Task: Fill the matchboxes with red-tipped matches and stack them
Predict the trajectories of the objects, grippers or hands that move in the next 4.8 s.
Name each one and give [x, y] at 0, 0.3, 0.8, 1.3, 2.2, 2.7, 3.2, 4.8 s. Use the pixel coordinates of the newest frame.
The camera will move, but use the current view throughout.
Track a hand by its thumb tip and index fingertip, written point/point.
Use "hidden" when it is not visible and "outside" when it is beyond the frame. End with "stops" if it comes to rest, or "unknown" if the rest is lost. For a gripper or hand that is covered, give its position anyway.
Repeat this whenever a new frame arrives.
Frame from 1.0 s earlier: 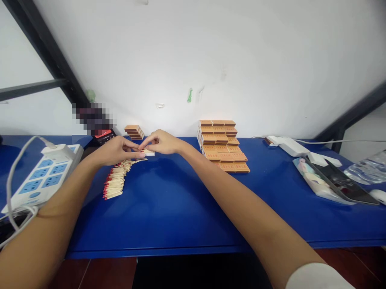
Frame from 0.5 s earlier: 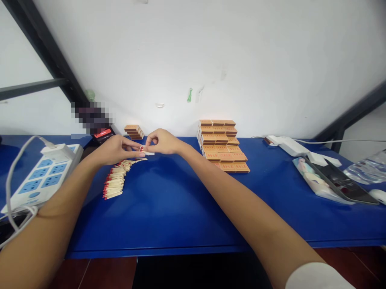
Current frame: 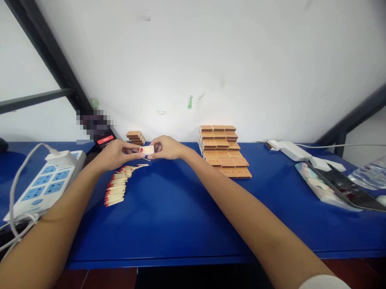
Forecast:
white matchbox tray: [147, 150] [151, 145] [174, 155] [188, 157] [187, 162] [185, 165] hidden hidden
orange matchbox sleeve: [134, 133] [134, 133] [132, 131] [133, 130] [173, 160] [176, 165] [181, 161] [214, 170]
left hand: [146, 155]/[142, 152] [138, 140]/[133, 133] [135, 135]/[132, 132] [144, 136]/[133, 132] [178, 169]/[173, 157] [180, 175]/[176, 159] [187, 171]/[177, 151] [134, 136]/[130, 134]
right hand: [147, 158]/[148, 152] [151, 154]/[154, 148] [174, 165]/[178, 159] [187, 166]/[188, 159] [185, 171]/[186, 162] [181, 175]/[180, 161] [183, 168]/[179, 147] [286, 146]/[287, 147]

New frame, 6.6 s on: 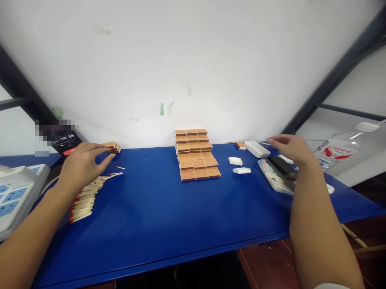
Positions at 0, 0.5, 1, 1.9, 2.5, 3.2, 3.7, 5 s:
white matchbox tray: hidden hidden hidden [287, 153] [146, 171] [56, 149] [87, 165] [88, 166]
single red-tipped match: [120, 168] [120, 168] [120, 168] [120, 168] [120, 168] [120, 168] hidden [111, 166]
left hand: [114, 153]/[113, 152] [115, 155]/[111, 153] [115, 155]/[111, 153] [115, 154]/[113, 154] [135, 165]/[141, 158] [98, 148]/[94, 140] [110, 165]/[102, 157] [109, 166]/[102, 158]
right hand: [268, 142]/[266, 143] [281, 154]/[281, 156] [274, 158]/[280, 159] [289, 147]/[286, 154] [168, 168]/[166, 170] [118, 168]/[121, 160] [118, 175]/[123, 174] [112, 169]/[115, 170]

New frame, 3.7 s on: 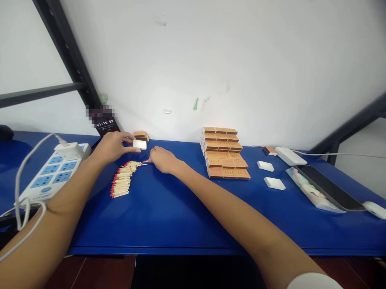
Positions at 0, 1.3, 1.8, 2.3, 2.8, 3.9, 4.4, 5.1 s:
white matchbox tray: [140, 144] [139, 144] [142, 148] [140, 141] [136, 139] [138, 144] [133, 139] [134, 142]
left hand: [143, 150]/[135, 142] [142, 151]/[135, 143] [144, 155]/[137, 146] [143, 147]/[136, 141] [140, 143]/[131, 138] [141, 148]/[133, 142] [138, 142]/[127, 139] [138, 146]/[129, 141]
right hand: [147, 161]/[151, 160] [144, 154]/[147, 155] [147, 154]/[149, 157] [143, 147]/[145, 150] [139, 159]/[137, 159] [144, 146]/[144, 149] [134, 161]/[138, 161] [143, 157]/[146, 157]

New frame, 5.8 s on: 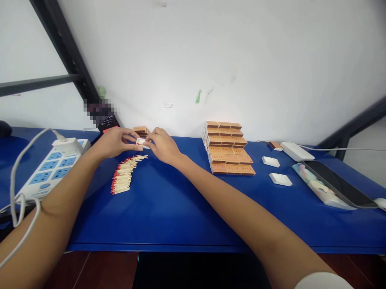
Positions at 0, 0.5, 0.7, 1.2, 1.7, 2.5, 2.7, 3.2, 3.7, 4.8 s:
white matchbox tray: [142, 143] [143, 144] [141, 142] [136, 136] [137, 137] [146, 145] [148, 148] [153, 149] [152, 147] [152, 144]
small bunch of red-tipped matches: hidden hidden hidden [138, 160] [144, 159] [155, 151] [154, 148] [152, 147] [152, 146] [153, 143]
left hand: [145, 149]/[139, 142] [144, 150]/[141, 142] [144, 147]/[139, 140] [141, 140]/[130, 135] [142, 141]/[132, 136] [148, 152]/[140, 144] [152, 154]/[145, 146] [156, 155]/[150, 147] [155, 154]/[149, 146] [155, 152]/[148, 144]
right hand: [144, 142]/[145, 144] [144, 141]/[145, 144] [143, 137]/[144, 143] [137, 158]/[141, 157] [145, 158]/[151, 158] [160, 153]/[163, 154] [160, 150]/[163, 151] [155, 147]/[156, 148] [158, 146]/[158, 144] [159, 145]/[158, 144]

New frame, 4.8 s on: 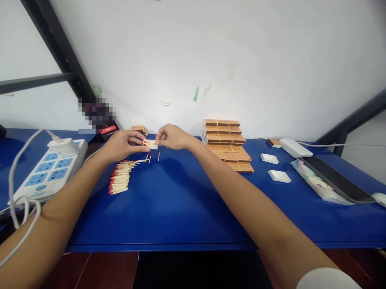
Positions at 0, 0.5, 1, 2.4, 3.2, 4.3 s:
white matchbox tray: [150, 144] [152, 146] [152, 150] [141, 140] [144, 145] [152, 150]
left hand: [153, 151]/[146, 144] [153, 153]/[149, 145] [154, 156]/[150, 148] [143, 146]/[135, 141] [147, 151]/[139, 145] [156, 157]/[149, 149]
right hand: [157, 144]/[156, 143] [154, 144]/[154, 144] [147, 148]/[151, 150] [153, 155]/[156, 153] [158, 160]/[162, 155] [150, 146]/[154, 151]

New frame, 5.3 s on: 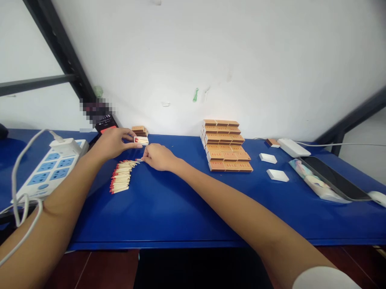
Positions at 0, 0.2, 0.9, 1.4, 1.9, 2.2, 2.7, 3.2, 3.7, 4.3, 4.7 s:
left hand: [145, 146]/[136, 142] [145, 147]/[136, 142] [145, 147]/[140, 142] [139, 140]/[131, 137] [139, 141]/[130, 137] stops
right hand: [143, 158]/[146, 161] [140, 161]/[145, 162] [145, 136]/[146, 141] [110, 176]/[120, 166] [112, 196]/[122, 185] [114, 197]/[125, 190] [126, 186]/[123, 189] [127, 185]/[126, 194] [123, 186]/[123, 194] [128, 186]/[126, 192] [133, 177]/[132, 181]

